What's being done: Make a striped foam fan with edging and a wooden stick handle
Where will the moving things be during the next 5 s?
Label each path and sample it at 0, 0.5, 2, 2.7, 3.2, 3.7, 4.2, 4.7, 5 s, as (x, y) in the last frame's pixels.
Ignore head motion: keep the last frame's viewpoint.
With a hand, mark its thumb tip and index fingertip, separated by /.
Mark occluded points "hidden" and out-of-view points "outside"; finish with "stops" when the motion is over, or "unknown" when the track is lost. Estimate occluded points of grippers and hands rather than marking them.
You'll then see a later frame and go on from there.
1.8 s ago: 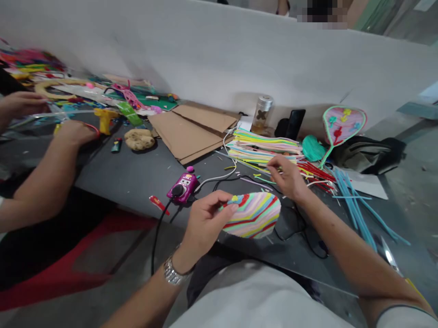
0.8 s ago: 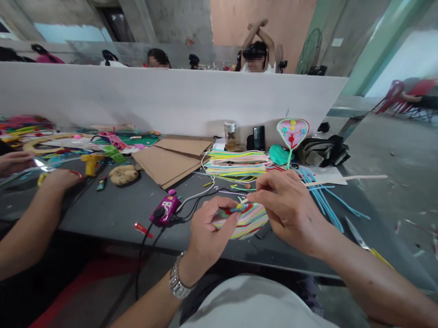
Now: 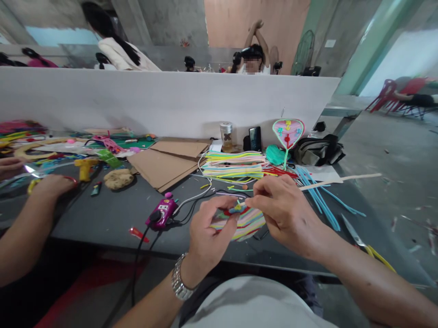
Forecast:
multicolored striped fan piece: (243, 222) (243, 223) (241, 219) (239, 215) (239, 214) (238, 213) stops
cream pipe cleaner strip: (311, 186) (310, 186) (288, 195) (269, 197) (262, 197) (261, 197) (259, 198) (258, 196) (256, 196)
left hand: (231, 213)/(234, 203) (234, 212)/(241, 209) (226, 207)/(230, 204) (224, 203)/(228, 200) (224, 201)/(225, 198) (223, 200)/(223, 196) (223, 199)/(222, 194) stops
right hand: (266, 201)/(250, 211) (267, 203)/(252, 214) (276, 200)/(257, 203) (275, 201)/(260, 201) (273, 208)/(257, 199) (268, 207)/(256, 203) (268, 209)/(257, 204) (265, 207)/(256, 201) (257, 204)/(254, 202)

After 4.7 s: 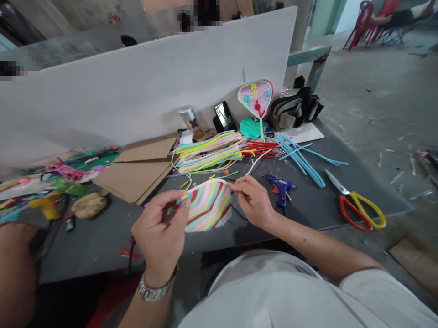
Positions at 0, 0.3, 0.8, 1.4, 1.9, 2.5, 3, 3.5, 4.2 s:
cream pipe cleaner strip: (227, 182) (225, 183) (224, 182) (224, 183) (220, 181) (218, 181) (213, 183) (217, 183) (219, 183)
left hand: (185, 200)/(182, 194) (184, 199)/(180, 194) (184, 199)/(180, 193) (183, 199)/(179, 194) (181, 201)/(178, 196) (183, 202)/(182, 197) (184, 202)/(186, 198) (191, 201)/(195, 197) (194, 200)/(199, 196)
right hand: (239, 191)/(226, 188) (229, 190)/(227, 189) (224, 189)/(231, 188) (222, 186)/(231, 188) (219, 183)/(230, 185) (211, 181)/(223, 178) (199, 186)/(213, 177) (195, 195)/(208, 182) (201, 191)/(210, 183)

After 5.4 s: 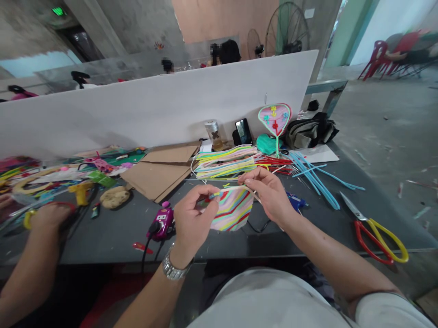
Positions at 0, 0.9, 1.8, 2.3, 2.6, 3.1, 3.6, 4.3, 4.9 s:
multicolored striped fan piece: (230, 209) (220, 208) (219, 239) (223, 240) (225, 240) (227, 239) stops
cream pipe cleaner strip: (242, 188) (236, 184) (226, 218) (226, 220) (226, 221) (226, 221) (227, 221) (227, 222) (233, 222)
left hand: (215, 197)/(217, 193) (207, 194)/(200, 190) (201, 244)/(193, 232) (212, 232)/(214, 218) (216, 230)/(218, 221) (225, 230)/(221, 223) (223, 225)/(222, 224) (225, 228)/(222, 223) (214, 230)/(218, 217)
right hand: (245, 180)/(247, 182) (248, 195)/(239, 191) (249, 234)/(240, 229) (244, 233)/(239, 234) (243, 236)/(237, 240) (242, 237)/(239, 242) (244, 239)/(238, 237) (244, 239)/(237, 236) (232, 223)/(230, 223)

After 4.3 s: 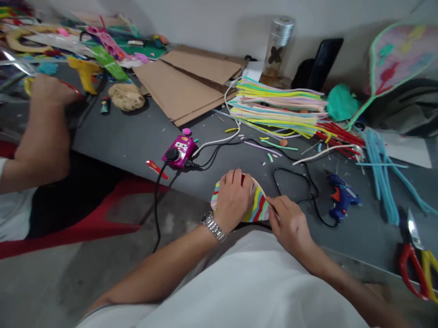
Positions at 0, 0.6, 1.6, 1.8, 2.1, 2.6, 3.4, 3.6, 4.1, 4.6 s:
cream pipe cleaner strip: (257, 183) (269, 189) (281, 180) (280, 184) (281, 182) (281, 162) (216, 157) (215, 156) stops
blue hot glue gun: (342, 194) (342, 194) (342, 194) (342, 194) (343, 194) (412, 193) (297, 186) (283, 181) (278, 177) (275, 177)
left hand: (252, 188)/(249, 180) (239, 185)/(247, 172) (257, 186)/(259, 177) (253, 180)/(258, 173) (261, 176)/(266, 173) (264, 174)/(263, 177) (243, 168)/(242, 171) (240, 166)/(239, 168) (237, 165)/(236, 167) (234, 165)/(235, 168)
right hand: (272, 209)/(265, 203) (278, 194)/(270, 190) (323, 205)/(319, 195) (346, 207)/(347, 208) (332, 203)/(338, 218) (384, 211)/(383, 204) (289, 200)/(288, 199) (277, 194)/(276, 190) (270, 191)/(270, 186) (271, 188)/(270, 185)

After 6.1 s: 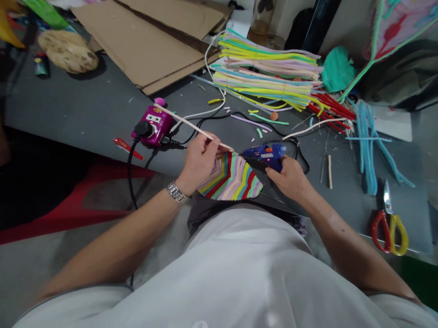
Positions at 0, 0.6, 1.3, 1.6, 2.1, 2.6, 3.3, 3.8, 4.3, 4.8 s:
blue hot glue gun: (268, 155) (272, 159) (274, 160) (276, 162) (279, 164) (277, 162) (279, 165) (279, 164) (280, 165) (276, 163)
right hand: (268, 168)/(270, 170) (272, 172)/(275, 173) (274, 174)/(275, 174) (276, 175)/(278, 175) (279, 177)/(279, 177) (278, 176)/(280, 176) (280, 180)/(281, 179) (279, 178)/(280, 178) (281, 180)/(276, 176) (279, 177)/(283, 178)

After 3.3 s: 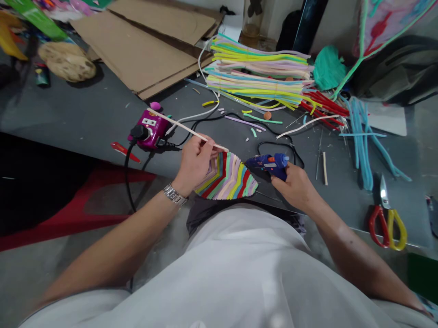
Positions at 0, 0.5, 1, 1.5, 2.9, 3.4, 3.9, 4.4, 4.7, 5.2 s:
cream pipe cleaner strip: (187, 129) (186, 129) (187, 129) (187, 129) (187, 129) (186, 129) (187, 129) (185, 130) (184, 130) (191, 139)
blue hot glue gun: (272, 163) (272, 162) (273, 163) (269, 160) (276, 169) (277, 171) (293, 158) (337, 166) (327, 166) (319, 161)
right hand: (274, 177)/(276, 177) (273, 176)/(274, 175) (275, 178)/(271, 174) (273, 175)/(277, 176) (279, 183)/(277, 181) (280, 185)/(278, 183) (288, 170)/(293, 170) (327, 169)/(324, 174) (320, 179)/(324, 171) (216, 141)/(215, 146)

